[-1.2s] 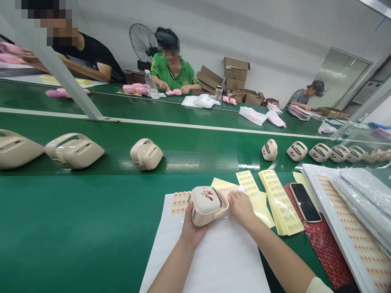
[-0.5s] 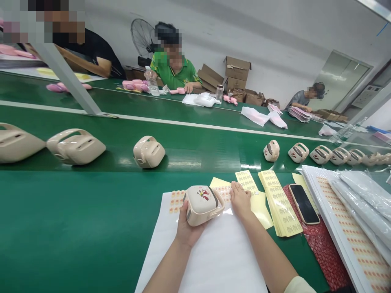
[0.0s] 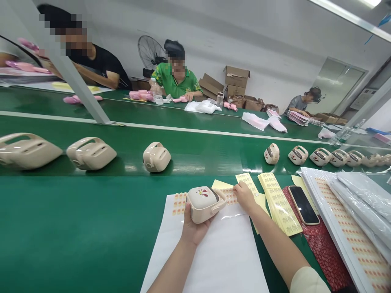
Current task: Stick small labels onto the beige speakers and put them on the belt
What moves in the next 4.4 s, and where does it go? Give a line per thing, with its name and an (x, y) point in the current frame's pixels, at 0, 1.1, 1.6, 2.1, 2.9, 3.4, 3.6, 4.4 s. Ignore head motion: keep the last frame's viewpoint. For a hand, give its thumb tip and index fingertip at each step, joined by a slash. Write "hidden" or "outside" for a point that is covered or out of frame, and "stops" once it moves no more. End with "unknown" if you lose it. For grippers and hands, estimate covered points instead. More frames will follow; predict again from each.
beige speaker with handle: (205, 203) (201, 204) (200, 205) (202, 205) (222, 222) (222, 223) (221, 220) (223, 225)
left hand: (188, 203)/(200, 190) (185, 205)/(197, 194) (186, 205)/(197, 195) (186, 205)/(199, 190) (225, 242)/(223, 202) (225, 241)/(223, 204) (224, 241)/(222, 204) (225, 248)/(225, 206)
right hand: (236, 190)/(233, 194) (211, 203)/(213, 209) (211, 204)/(213, 211) unknown

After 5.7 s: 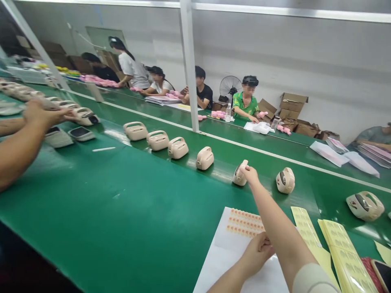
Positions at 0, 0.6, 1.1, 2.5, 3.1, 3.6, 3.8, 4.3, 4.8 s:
beige speaker with handle: (241, 173) (265, 234) (265, 237) (265, 243) (274, 245) (282, 251) (282, 251) (285, 252) (246, 223)
left hand: (279, 249)/(280, 242) (235, 229)/(255, 218) (243, 225)/(251, 214) (245, 227)/(252, 217) (259, 233)/(258, 220) (263, 238)/(258, 221) (264, 240)/(258, 222) (267, 240)/(260, 222) (226, 214)/(237, 204)
right hand: (240, 167)/(241, 169) (274, 222)/(273, 235) (311, 246)/(305, 243) (304, 236)/(303, 240) (304, 233)/(307, 240) (280, 242)/(280, 247) (278, 243)/(281, 248) (284, 245)/(284, 249) (279, 229)/(271, 212)

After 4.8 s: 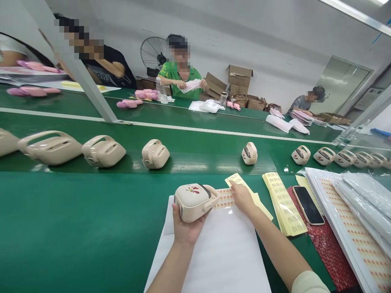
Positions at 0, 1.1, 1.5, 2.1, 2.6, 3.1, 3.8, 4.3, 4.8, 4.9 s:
beige speaker with handle: (195, 202) (197, 203) (200, 204) (221, 214) (225, 219) (223, 216) (223, 218) stops
left hand: (172, 202)/(187, 189) (179, 206)/(194, 191) (183, 206)/(193, 193) (225, 233)/(218, 196) (228, 236)/(226, 199) (226, 234)/(223, 198) (226, 236)/(223, 200) (224, 233)/(221, 199) (225, 234)/(223, 200) (224, 240)/(220, 201)
right hand: (235, 193)/(227, 182) (212, 200)/(217, 194) (210, 195)/(229, 173) (227, 203)/(223, 182) (233, 207)/(212, 188) (231, 212)/(228, 179) (227, 210)/(226, 195) (226, 209)/(227, 189) (224, 200)/(227, 181) (225, 199)/(224, 185)

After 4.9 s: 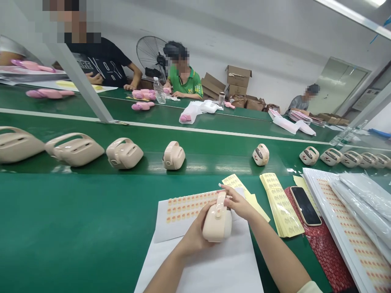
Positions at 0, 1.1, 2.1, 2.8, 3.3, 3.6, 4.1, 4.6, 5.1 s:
beige speaker with handle: (218, 221) (246, 155) stops
beige speaker with handle: (174, 155) (176, 156) (189, 200) (203, 209) (208, 211) (213, 212) (212, 211) (203, 211) (193, 205)
left hand: (220, 242)/(216, 203) (209, 201)/(223, 200) (166, 205)/(183, 190) (191, 210)/(193, 195) (200, 202)/(210, 197) (203, 203)/(206, 196) (205, 207)/(205, 199) (186, 202)/(200, 197) (172, 204)/(184, 193)
right hand: (222, 200)/(221, 186) (175, 149)/(193, 140) (249, 203)/(250, 189) (251, 193)/(251, 197) (250, 194)/(251, 197) (247, 191)/(248, 196) (222, 205)/(225, 209) (229, 190)/(225, 178) (222, 192)/(219, 183)

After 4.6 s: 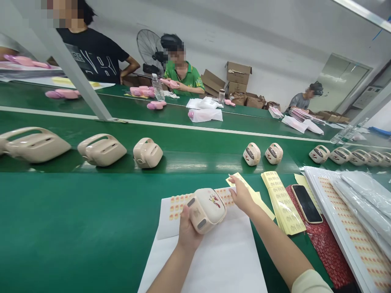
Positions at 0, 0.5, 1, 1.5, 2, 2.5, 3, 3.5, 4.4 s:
beige speaker with handle: (206, 210) (196, 204) (194, 204) (195, 204) (196, 204) (221, 217) (221, 221) (220, 219) (218, 202)
left hand: (188, 201)/(202, 195) (174, 202)/(185, 192) (175, 203)/(190, 192) (176, 203)/(189, 194) (177, 203)/(188, 191) (224, 237)/(220, 201) (227, 239)/(224, 201) (223, 237)/(219, 202) unknown
right hand: (230, 188)/(227, 176) (223, 191)/(221, 182) (206, 201)/(215, 192) (209, 202)/(213, 201) (210, 196)/(223, 180) (229, 201)/(227, 173) (230, 212)/(211, 182) (230, 216)/(224, 184) (225, 183)/(225, 171)

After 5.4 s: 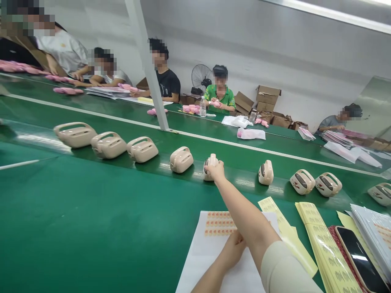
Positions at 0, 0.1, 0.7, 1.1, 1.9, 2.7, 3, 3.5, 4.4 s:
beige speaker with handle: (210, 172) (209, 172) (249, 227) (250, 230) (271, 241) (240, 228) (220, 221) (221, 218) (228, 225)
left hand: (254, 237)/(254, 236) (244, 225)/(248, 222) (206, 223)/(226, 207) (218, 219)/(232, 210) (237, 228)/(236, 213) (213, 215)/(223, 204) (196, 218)/(209, 202) (200, 218)/(210, 200) (200, 219)/(215, 201)

